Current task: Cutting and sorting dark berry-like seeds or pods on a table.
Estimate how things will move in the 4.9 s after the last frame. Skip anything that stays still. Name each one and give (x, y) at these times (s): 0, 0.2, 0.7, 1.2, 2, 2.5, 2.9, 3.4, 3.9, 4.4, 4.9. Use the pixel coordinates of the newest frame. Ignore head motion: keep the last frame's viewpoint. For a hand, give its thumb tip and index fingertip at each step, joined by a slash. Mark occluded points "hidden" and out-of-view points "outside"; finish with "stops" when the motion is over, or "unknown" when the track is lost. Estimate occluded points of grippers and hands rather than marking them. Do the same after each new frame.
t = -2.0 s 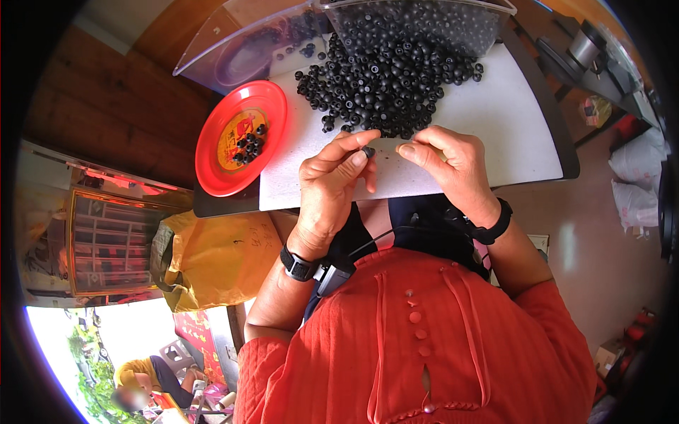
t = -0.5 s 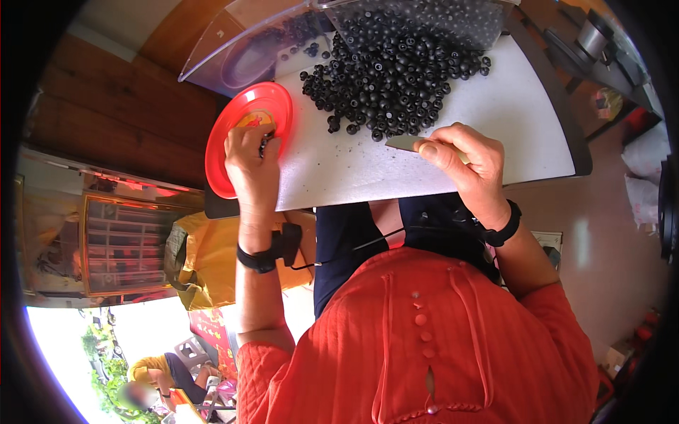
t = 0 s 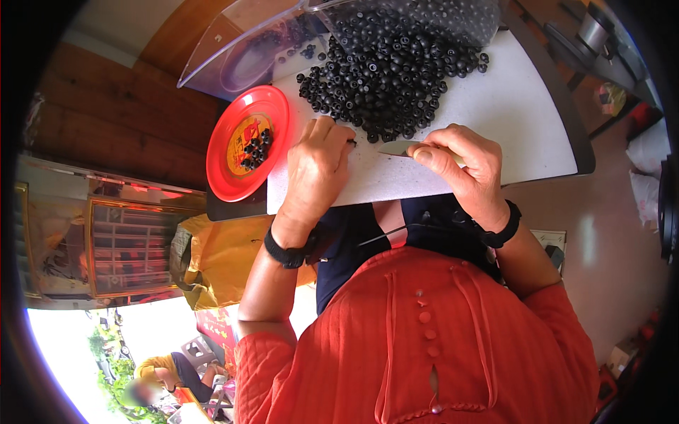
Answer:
black bead: (351, 142) (351, 145) (359, 152) (366, 153) (368, 161) (371, 156) stops
left hand: (347, 147)/(347, 135) (350, 156)/(349, 144) (367, 163)/(363, 148) (365, 158)/(362, 144) (369, 165)/(368, 153) (370, 165)/(373, 148) (368, 155)/(376, 135) (368, 156)/(378, 137) stops
right hand: (417, 151)/(423, 146) (415, 152)/(423, 146) (415, 152)/(422, 147) (415, 151)/(421, 148) (424, 149)/(426, 144) (407, 145)/(424, 149) stops

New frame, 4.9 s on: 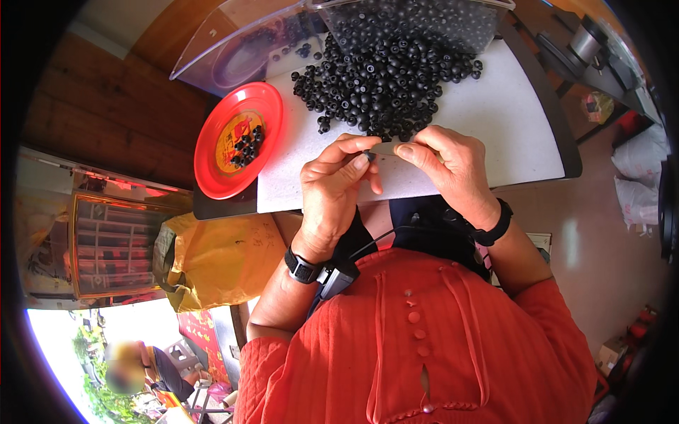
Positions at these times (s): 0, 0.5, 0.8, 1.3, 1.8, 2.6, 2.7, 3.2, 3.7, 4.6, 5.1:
small knife: (387, 148) (392, 153) (394, 161) (394, 161) (393, 164) (390, 162) (389, 162) (389, 159) (388, 146) (388, 146) (393, 156)
black bead: (324, 127) (324, 127) (324, 127) (324, 127) (329, 125) (345, 141) (345, 139) (348, 141) (367, 152) (369, 154) (314, 137)
left hand: (366, 158)/(376, 139) (370, 157)/(379, 142) (361, 152)/(369, 135) (300, 136)/(297, 123) (331, 135)/(324, 122) (341, 145)/(344, 131) (342, 144)/(344, 131) (342, 147)/(342, 138) (364, 153)/(371, 138) (366, 155)/(377, 136) (312, 146)/(317, 124)
right hand: (401, 147)/(417, 153) (405, 150)/(422, 155) (407, 156)/(419, 158) (407, 159)/(421, 159) (405, 163)/(423, 163) (402, 161)/(422, 160) (402, 161)/(421, 160) (400, 159)/(420, 159) (403, 146)/(418, 151) (401, 145)/(419, 152) (405, 155)/(422, 158)

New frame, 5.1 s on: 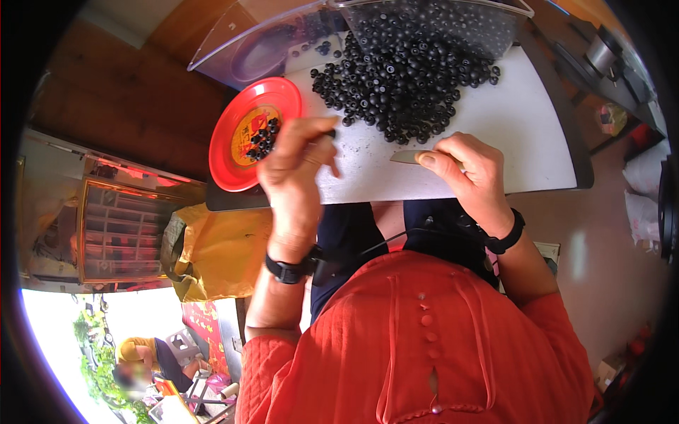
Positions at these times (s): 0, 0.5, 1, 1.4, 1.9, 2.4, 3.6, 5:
black bead: (347, 121) (347, 121) (357, 139) (358, 137) (352, 137) (354, 136) (384, 152) hidden
left hand: (328, 143)/(334, 121) (340, 130)/(331, 123) (353, 148)/(349, 133) (358, 147)/(348, 129) (347, 140)/(346, 136) (344, 140)/(349, 130) (380, 153)/(390, 135) (391, 131)/(382, 95)
right hand: (421, 156)/(437, 160) (419, 158)/(438, 161) (415, 163)/(434, 162) (417, 161)/(436, 159) (420, 157)/(435, 157) (417, 157)/(436, 157) (419, 146)/(431, 154) (433, 150)/(440, 151)

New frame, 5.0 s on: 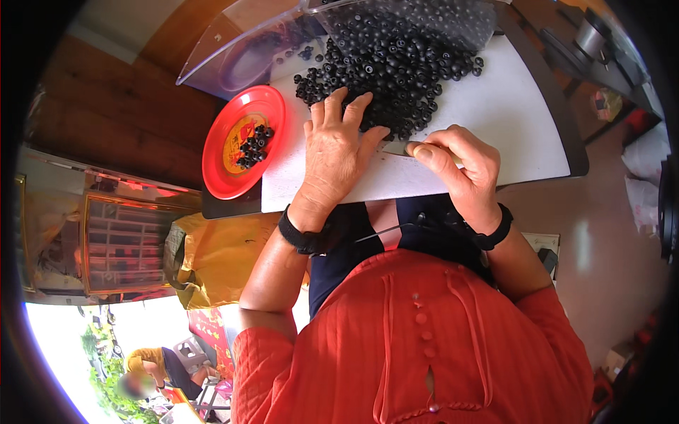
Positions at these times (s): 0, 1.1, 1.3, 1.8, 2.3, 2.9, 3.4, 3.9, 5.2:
black bead: hidden hidden (320, 172) (317, 163) (314, 155) hidden hidden hidden hidden
black bead: hidden (382, 152) (381, 156) (378, 164) (378, 164) (370, 167) (368, 162) hidden (368, 158)
left hand: (378, 130)/(366, 95) (366, 157)/(371, 139) (379, 161)/(389, 147) (332, 167)/(333, 157) (316, 161)/(317, 150) (374, 169)/(366, 162) (362, 170)/(361, 164) (357, 169)/(361, 156) (369, 162)/(378, 140)

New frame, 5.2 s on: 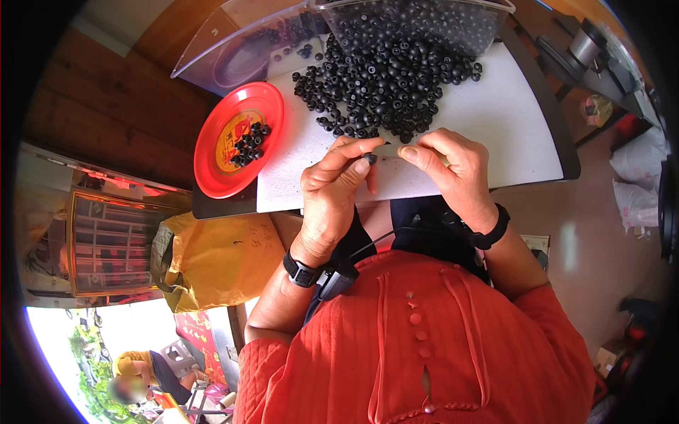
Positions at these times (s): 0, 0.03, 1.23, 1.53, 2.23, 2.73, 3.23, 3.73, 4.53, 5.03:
black bead: (370, 158) (370, 158) (365, 160) (266, 130) hidden hidden hidden hidden hidden hidden
black bead: hidden hidden hidden (358, 143) (362, 152) (364, 158) (361, 159) stops
left hand: (369, 162)/(378, 141) (369, 162)/(379, 141) (361, 162)/(373, 141) (262, 136)/(265, 119) (373, 162)/(378, 152) (360, 168)/(348, 158) (359, 161)/(358, 155) (352, 167)/(352, 159) (350, 156)/(357, 140) (356, 159)/(368, 139)
right hand: (405, 149)/(419, 154) (405, 149)/(419, 154) (402, 151)/(415, 153) (413, 151)/(424, 153) (418, 147)/(424, 149) (414, 149)/(422, 150) (414, 149)/(423, 152) (413, 148)/(422, 150) (404, 143)/(409, 140) (393, 151)/(409, 153)

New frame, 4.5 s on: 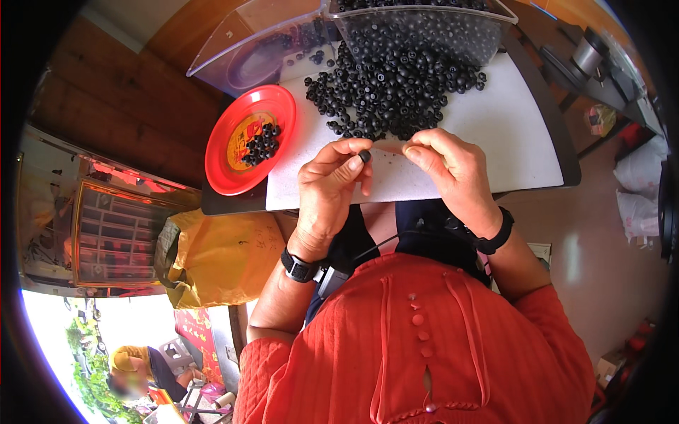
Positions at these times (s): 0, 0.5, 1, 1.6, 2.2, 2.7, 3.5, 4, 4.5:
small knife: (394, 147) (386, 155) (383, 159) (426, 126) (412, 144) (404, 140) (398, 144) (396, 136) (394, 143)
black bead: hidden hidden hidden (368, 142) (372, 143) (375, 164) (372, 156) (367, 141) (370, 151)
left hand: (358, 158)/(366, 143) (364, 161)/(375, 143) (361, 159)/(373, 145) (288, 134)/(291, 122) (362, 151)/(361, 141) (371, 170)/(366, 155) (368, 157)/(374, 147) (362, 140)/(373, 122) (366, 150)/(377, 131)
right hand: (410, 147)/(415, 144) (399, 154)/(415, 157) (395, 160)/(412, 160) (442, 135)/(437, 134) (430, 147)/(430, 144) (420, 145)/(421, 145) (411, 146)/(421, 147) stops

